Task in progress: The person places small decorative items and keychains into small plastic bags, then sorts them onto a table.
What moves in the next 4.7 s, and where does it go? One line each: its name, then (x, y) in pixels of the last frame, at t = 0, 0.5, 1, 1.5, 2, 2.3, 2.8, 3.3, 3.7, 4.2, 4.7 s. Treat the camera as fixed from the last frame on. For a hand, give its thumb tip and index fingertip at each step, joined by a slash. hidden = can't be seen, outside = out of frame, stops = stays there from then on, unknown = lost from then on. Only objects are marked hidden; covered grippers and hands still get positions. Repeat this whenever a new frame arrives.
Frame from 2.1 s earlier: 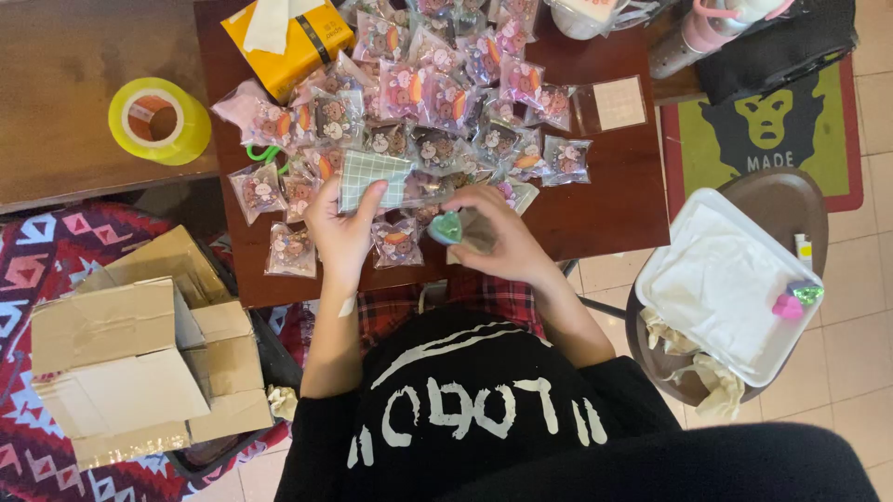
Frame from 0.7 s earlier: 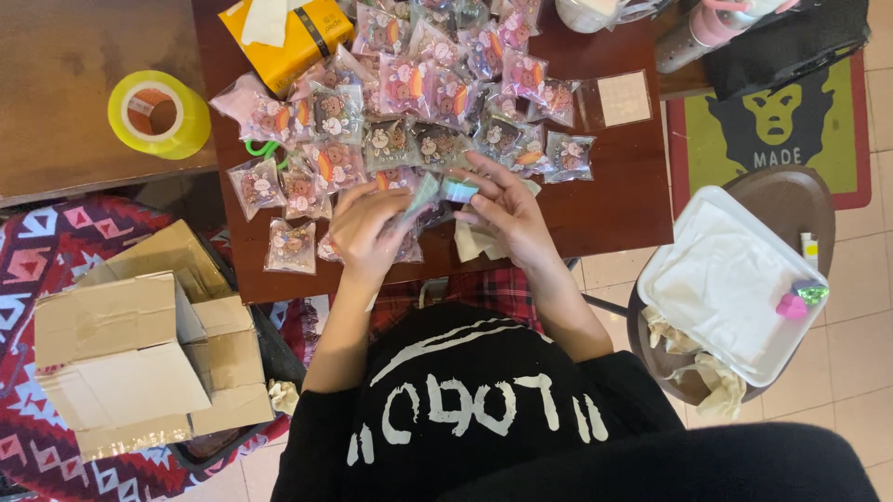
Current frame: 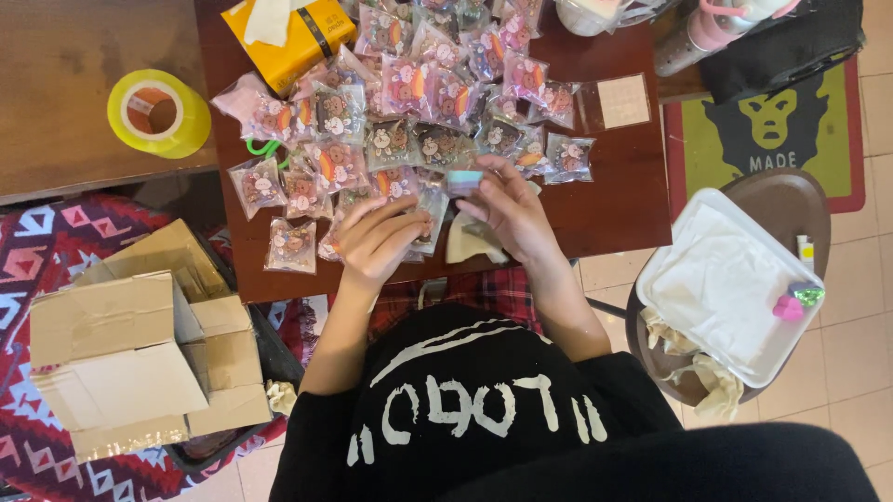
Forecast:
green grid-backed plastic bag: (428, 216) (431, 220) (430, 218) (413, 216) (410, 210) (410, 205) (407, 203) (404, 205) (406, 204) (403, 204) (409, 209)
teal heart-shaped trinket: (463, 183) (457, 199) (458, 199) (456, 201) (454, 197) (450, 199) (457, 200) (452, 197) (452, 202) (439, 201) (433, 210)
left hand: (423, 223)/(419, 225) (416, 219)/(421, 216) (434, 219)/(414, 227) (438, 216)/(429, 195) (433, 213)/(427, 193) (434, 207)/(426, 184) (422, 208)/(422, 197) (422, 207)/(421, 194) (427, 210)/(425, 197) (422, 211)/(424, 186) (427, 212)/(422, 181)
right hand: (483, 186)/(476, 163) (480, 198)/(472, 178) (480, 201)/(475, 183) (475, 207)/(473, 182) (476, 206)/(477, 189) (464, 200)/(470, 177) (458, 220)/(458, 183) (451, 218)/(469, 192) (449, 224)/(455, 187) (440, 228)/(452, 201) (432, 236)/(440, 202)

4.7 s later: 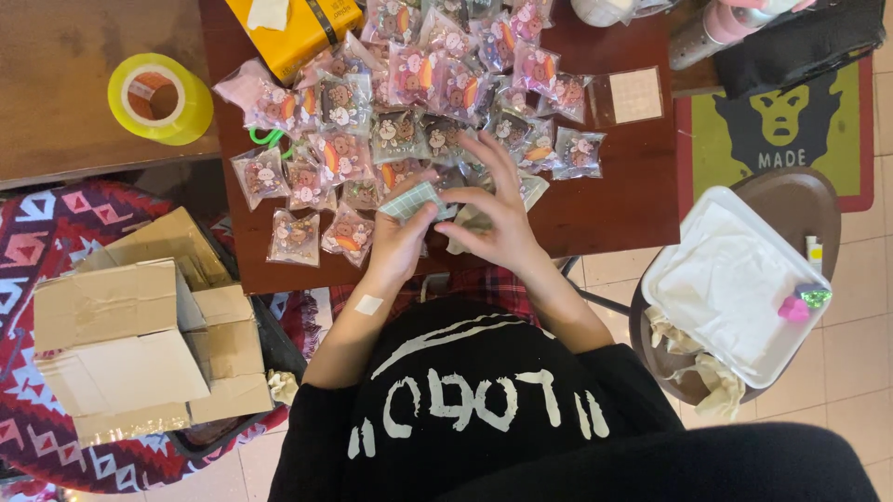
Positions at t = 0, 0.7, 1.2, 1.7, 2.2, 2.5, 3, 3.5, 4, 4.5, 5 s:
green grid-backed plastic bag: (413, 202) (446, 208) (453, 209) (455, 210) (458, 214) (458, 218) (458, 224) (460, 225) (458, 217) (446, 206) (388, 79)
teal heart-shaped trinket: (437, 204) (448, 211) (453, 215) hidden hidden hidden hidden hidden hidden hidden hidden
left hand: (431, 206)/(426, 174) (444, 217)/(436, 196) (440, 218)/(433, 186) (435, 205)/(431, 190) (434, 206)/(431, 192) (438, 208)/(431, 197) (431, 208)/(433, 208) (422, 205)/(431, 202) (436, 217)/(430, 186) (436, 218)/(444, 190) (394, 115)/(398, 79)
right hand: (436, 230)/(444, 196) (469, 203)/(478, 175) (466, 211)/(480, 198) (472, 199)/(481, 195) (474, 194)/(478, 178) (477, 192)/(480, 182) (484, 208)/(488, 217) (491, 208)/(483, 216) (476, 214)/(481, 195) (472, 206)/(483, 184) (485, 189)/(495, 177)

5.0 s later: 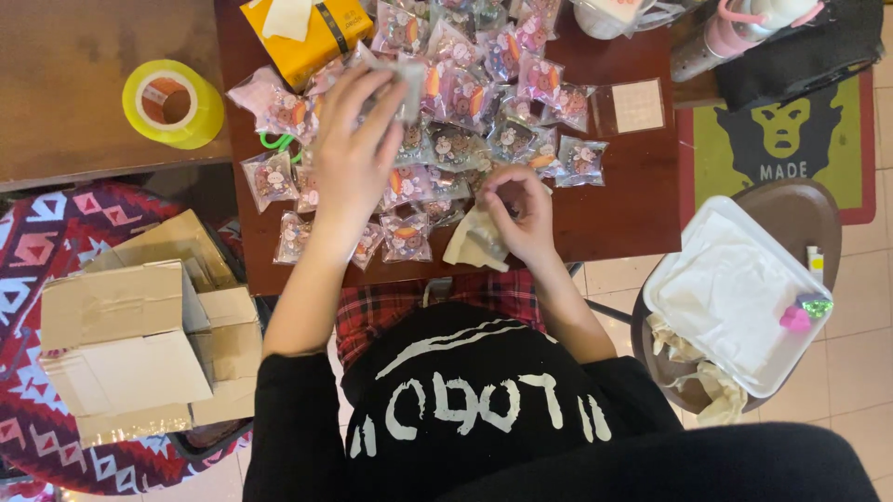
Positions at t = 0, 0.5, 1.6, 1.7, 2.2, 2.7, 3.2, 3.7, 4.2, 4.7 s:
green grid-backed plastic bag: (393, 86) (404, 84) hidden hidden hidden hidden hidden (432, 74) stops
green glitter heart trinket: (816, 307) (816, 307) (816, 307) (816, 307) (816, 307) (806, 314) (753, 210) (570, 164) (528, 194) (532, 232)
pink heart-shaped trinket: (795, 319) (795, 319) (795, 319) (795, 319) (795, 319) (792, 329) (768, 261) (601, 187) (594, 192) (587, 196)
cartoon packet with purple trinket: (511, 202) (511, 199) (557, 180) (557, 180) (557, 180) (557, 180) (557, 180) (557, 180) (557, 180) (587, 160)
left hand: (399, 122)/(403, 86) (425, 150)/(428, 119) (694, 277)/(705, 265) (714, 296)/(736, 285) (773, 297)/(814, 289) (789, 305)/(833, 299) (737, 225)/(782, 176) (574, 185)/(566, 126) (537, 217)/(521, 172) (530, 251)/(530, 219)
right hand: (487, 195)/(496, 183) (515, 186)/(523, 174) (726, 268)/(748, 240) (758, 295)/(790, 270) (797, 320)/(851, 318) (791, 326)/(845, 321) (766, 267)/(821, 243) (603, 201)/(617, 164) (535, 211)/(556, 166) (565, 182)/(590, 143)

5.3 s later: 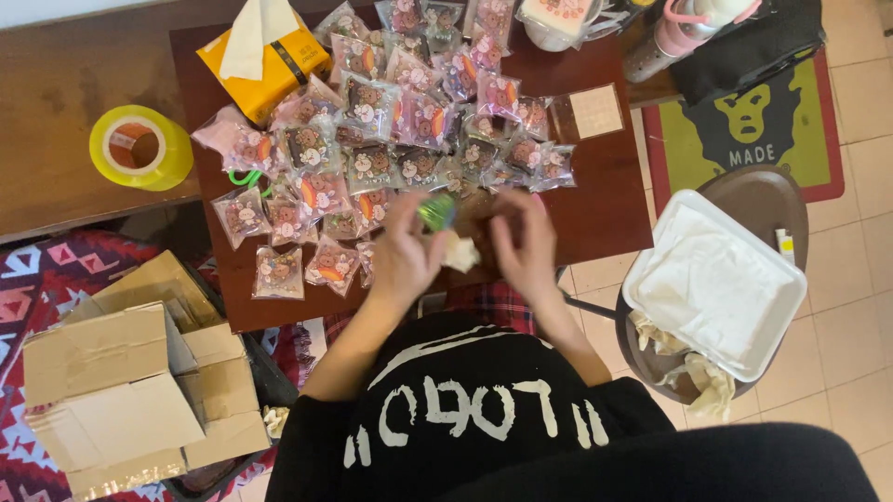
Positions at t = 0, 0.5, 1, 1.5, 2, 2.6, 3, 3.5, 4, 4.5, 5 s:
green glitter heart trinket: (435, 212) (401, 219) (445, 236) (442, 231) (442, 232) (434, 236) (473, 239) hidden hidden hidden hidden
pink heart-shaped trinket: (530, 212) (530, 212) (530, 212) (530, 212) (530, 212) (530, 212) (530, 212) (530, 212) (523, 211) (497, 202) (491, 212)
crumpled beige wiping tissue: (462, 248) (442, 229) (448, 224) (449, 222) (454, 224) (460, 236) (583, 193) (583, 202) (565, 203) (512, 235) (506, 240)
left hand: (447, 230)/(421, 193) (408, 234)/(370, 199) (458, 255)/(439, 208) (452, 250)/(430, 212) (459, 256)/(444, 204) (454, 253)/(437, 212) (472, 261)/(473, 221) (518, 242)/(518, 197) (523, 223)/(535, 180) (501, 227)/(492, 168) (488, 233)/(483, 184)
right hand: (498, 218)/(505, 193) (463, 234)/(455, 224) (466, 244)/(455, 217) (463, 227)/(452, 213) (469, 208)/(452, 201) (460, 236)/(456, 216) (601, 181)/(600, 165) (605, 191)/(601, 166) (582, 193)/(583, 169) (512, 218)/(499, 181) (490, 235)/(490, 198)

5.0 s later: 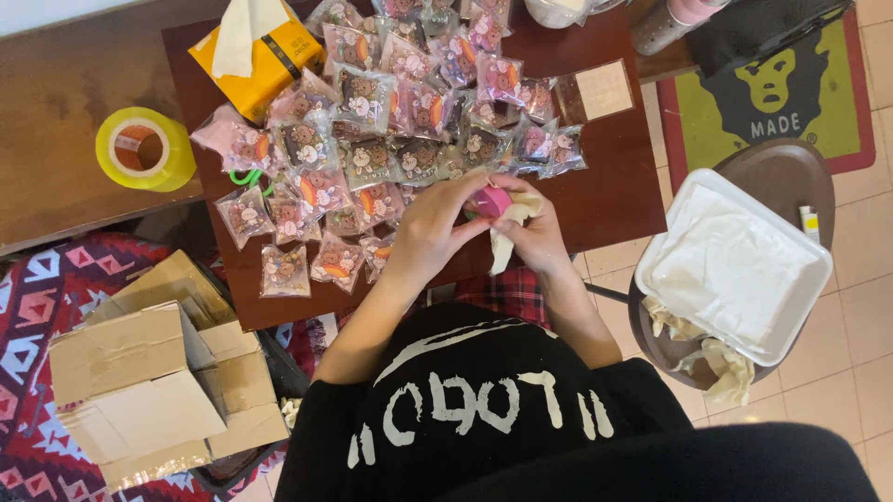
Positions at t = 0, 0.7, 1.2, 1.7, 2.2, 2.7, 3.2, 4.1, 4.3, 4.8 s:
pink heart-shaped trinket: (490, 201) (497, 217) (499, 213) (519, 210) (525, 206) stops
crumpled beige wiping tissue: (509, 227) (511, 238) (518, 225) (544, 215) (559, 186) (455, 218) (458, 218) (471, 257) stops
pink grid-backed plastic bag: (597, 92) (597, 92) (597, 92) (597, 92) (597, 92) (597, 92) (597, 92) (591, 98) (598, 104) (488, 167)
left hand: (490, 221)/(481, 171) (493, 241)/(484, 175) (495, 238)/(499, 195) (524, 235)/(518, 189) (537, 247)/(516, 168) (430, 249)/(434, 231) (450, 250)/(452, 211) (501, 231)/(485, 188) (508, 222)/(495, 186) (475, 186)/(473, 172)
right hand: (493, 222)/(493, 183) (492, 236)/(498, 199) (505, 219)/(495, 196) (530, 211)/(537, 199) (577, 193)/(569, 153) (464, 224)/(469, 182) (489, 220)/(497, 181) (584, 126)/(593, 104) (598, 118)/(605, 110) (483, 200)/(493, 174)

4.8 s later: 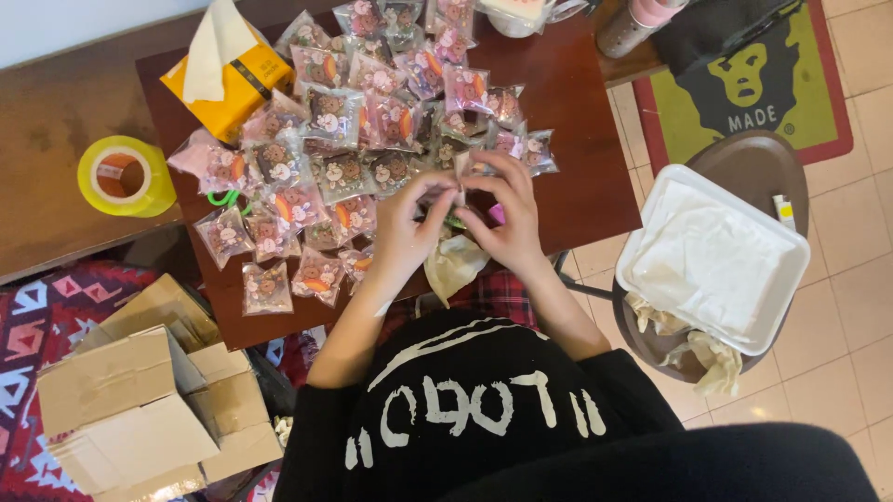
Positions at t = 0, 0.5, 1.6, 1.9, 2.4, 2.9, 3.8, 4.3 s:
pink heart-shaped trinket: (498, 213) (498, 213) (475, 208) (466, 195) (452, 201) (435, 216) (449, 214) (442, 223)
pink grid-backed plastic bag: (462, 174) (447, 207) (427, 200) (423, 204) (422, 202) (430, 207) (447, 227) (441, 223)
left hand: (453, 194)/(450, 181) (439, 211)/(429, 179) (435, 210)/(416, 206) (429, 223)/(436, 205) (429, 221)/(436, 202) (442, 217)/(433, 201) (434, 221)/(441, 204) (433, 210)/(428, 183)
right hand: (461, 207)/(468, 181) (465, 199)/(477, 172) (477, 229)/(490, 169) (466, 218)/(484, 171) (455, 221)/(460, 178) (456, 217)/(449, 203) (471, 213)/(474, 209) (465, 214)/(468, 199)

